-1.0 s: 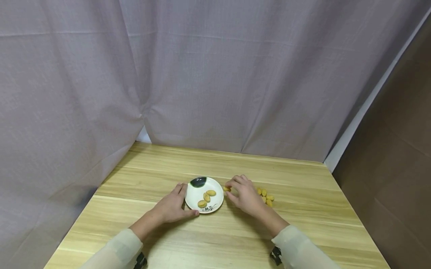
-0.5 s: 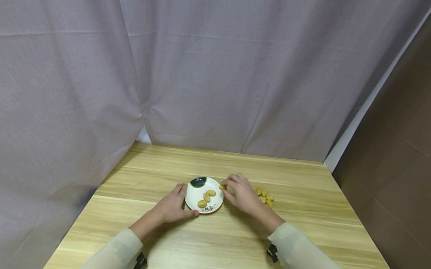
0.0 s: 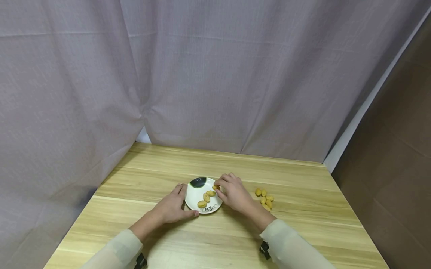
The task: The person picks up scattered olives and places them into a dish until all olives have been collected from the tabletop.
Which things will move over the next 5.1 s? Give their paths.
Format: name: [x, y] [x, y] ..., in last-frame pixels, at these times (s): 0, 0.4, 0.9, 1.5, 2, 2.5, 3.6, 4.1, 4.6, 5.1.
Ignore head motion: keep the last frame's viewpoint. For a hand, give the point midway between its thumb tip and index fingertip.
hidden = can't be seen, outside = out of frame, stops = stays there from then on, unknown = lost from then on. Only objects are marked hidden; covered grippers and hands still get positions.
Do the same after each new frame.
yellow olive: [216, 188] [212, 187] [209, 186] stops
right hand: [222, 188] [218, 187] [214, 187] [213, 187] [212, 187] [213, 187] [226, 189] [235, 190] [246, 193] [256, 194]

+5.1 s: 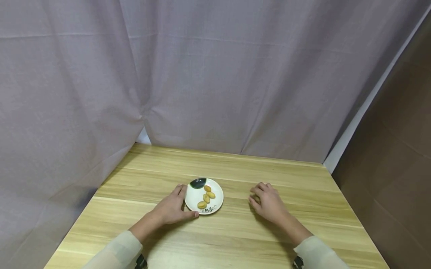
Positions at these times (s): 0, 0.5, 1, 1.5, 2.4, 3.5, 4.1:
yellow olive: [258, 193] [258, 193] [258, 193] [258, 193] [254, 191] [240, 192] [233, 190]
right hand: [256, 195] [262, 194] [263, 192] [263, 192] [258, 190] [244, 191] [237, 191]

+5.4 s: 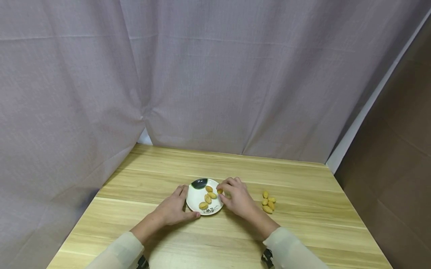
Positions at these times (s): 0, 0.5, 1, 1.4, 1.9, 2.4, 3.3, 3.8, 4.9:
yellow olive: [220, 191] [213, 190] [210, 189] [207, 190] [204, 193] [202, 194] [201, 197] stops
right hand: [225, 191] [219, 191] [215, 190] [212, 191] [209, 194] [208, 194] [207, 197] [207, 198] [222, 192]

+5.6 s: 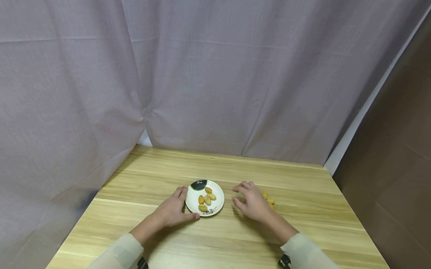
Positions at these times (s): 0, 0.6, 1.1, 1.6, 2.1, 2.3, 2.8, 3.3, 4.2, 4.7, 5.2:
yellow olive: [265, 195] [265, 195] [265, 195] [265, 195] [265, 195] [265, 195] [264, 195] [263, 195] [262, 194] [258, 193] [252, 192]
right hand: [239, 193] [251, 196] [259, 196] [264, 196] [266, 195] [267, 194] [267, 194] [265, 194] [265, 193] [261, 192] [256, 193]

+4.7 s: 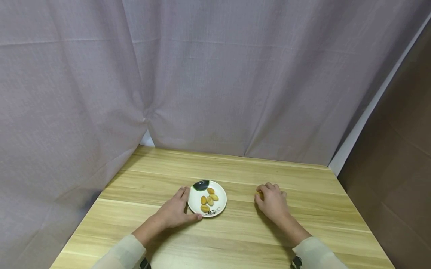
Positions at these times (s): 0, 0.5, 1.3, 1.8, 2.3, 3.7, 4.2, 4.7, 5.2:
yellow olive: [261, 194] [255, 193] [244, 194] [240, 195] [237, 195] [227, 194] [221, 193] stops
right hand: [263, 193] [258, 194] [249, 194] [244, 194] [241, 194] [231, 192] [226, 192] [224, 192] [223, 190]

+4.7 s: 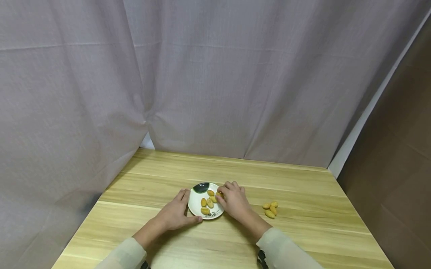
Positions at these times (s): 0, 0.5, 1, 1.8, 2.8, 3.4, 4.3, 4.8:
right hand: [224, 194] [223, 192] [222, 192] [222, 193] [232, 191] [248, 196] [265, 199] [267, 204]

